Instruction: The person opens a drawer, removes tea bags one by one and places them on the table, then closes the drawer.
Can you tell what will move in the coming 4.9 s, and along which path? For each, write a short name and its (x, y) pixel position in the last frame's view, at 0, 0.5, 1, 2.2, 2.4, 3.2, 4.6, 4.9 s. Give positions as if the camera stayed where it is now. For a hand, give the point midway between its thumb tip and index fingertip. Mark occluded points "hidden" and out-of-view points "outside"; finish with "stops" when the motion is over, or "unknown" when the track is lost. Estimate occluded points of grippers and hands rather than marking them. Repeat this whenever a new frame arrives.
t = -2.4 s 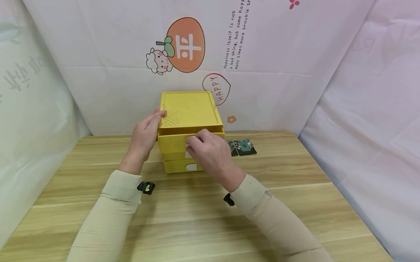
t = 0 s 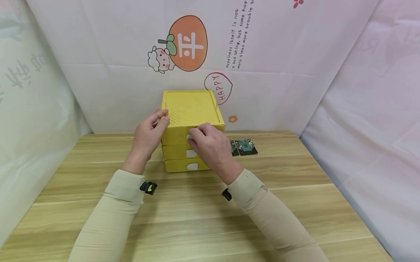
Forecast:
yellow plastic drawer with white handle: (184, 153) (184, 153) (184, 153) (185, 152) (185, 152) (185, 159) (186, 170) (187, 173)
right hand: (194, 136) (192, 144) (191, 150) (195, 151) (195, 151) (196, 158) (198, 168) (198, 170)

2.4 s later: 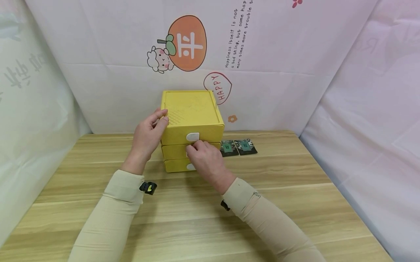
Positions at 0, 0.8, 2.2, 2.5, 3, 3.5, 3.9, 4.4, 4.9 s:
yellow plastic drawer with white handle: (184, 152) (185, 159) (185, 169) (186, 172) (186, 177) (186, 181) (187, 186) (187, 191) (187, 195)
right hand: (195, 151) (196, 158) (197, 168) (198, 169) (200, 174) (200, 180) (202, 183) (203, 189) (201, 193)

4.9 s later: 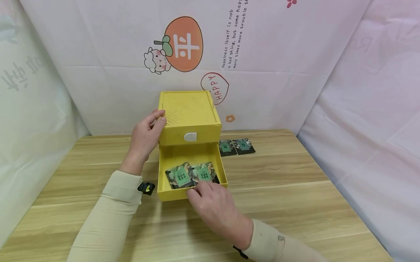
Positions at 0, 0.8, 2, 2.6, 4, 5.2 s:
right hand: (199, 192) (198, 195) (201, 167) (202, 173) (210, 179) (211, 176)

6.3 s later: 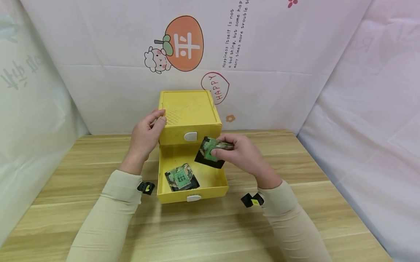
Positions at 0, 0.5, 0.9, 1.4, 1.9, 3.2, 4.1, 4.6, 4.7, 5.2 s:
green and black tea bag: (213, 152) (229, 141) (243, 138) (240, 145) (231, 153) (230, 164) stops
right hand: (218, 151) (234, 139) (247, 131) (244, 141) (238, 152) (240, 164) (240, 160) (241, 155) (242, 152) (241, 135)

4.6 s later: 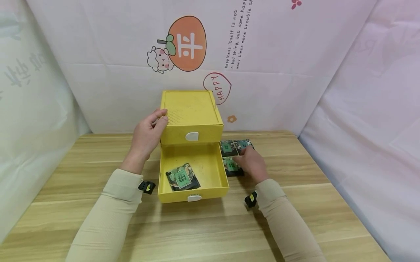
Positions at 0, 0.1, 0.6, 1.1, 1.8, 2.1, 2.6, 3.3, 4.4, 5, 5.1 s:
right hand: (242, 156) (243, 152) (243, 136) (226, 139) (199, 156) (195, 159) (192, 167) (193, 182) (189, 181) (186, 174) (186, 174)

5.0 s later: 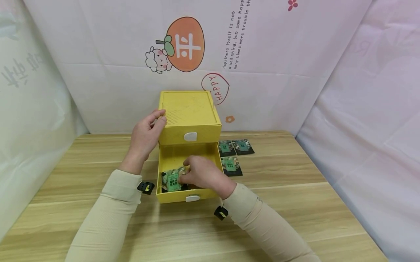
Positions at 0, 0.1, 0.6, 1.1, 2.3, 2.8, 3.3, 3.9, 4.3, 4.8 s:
green and black tea bag: (175, 180) (175, 181) (175, 178) (177, 176) (199, 156) (213, 149) (234, 139) (245, 142) (249, 149) (251, 158)
right hand: (185, 174) (185, 173) (185, 172) (190, 175) (210, 152) (223, 143) (244, 135) (257, 139) (261, 146) (262, 155)

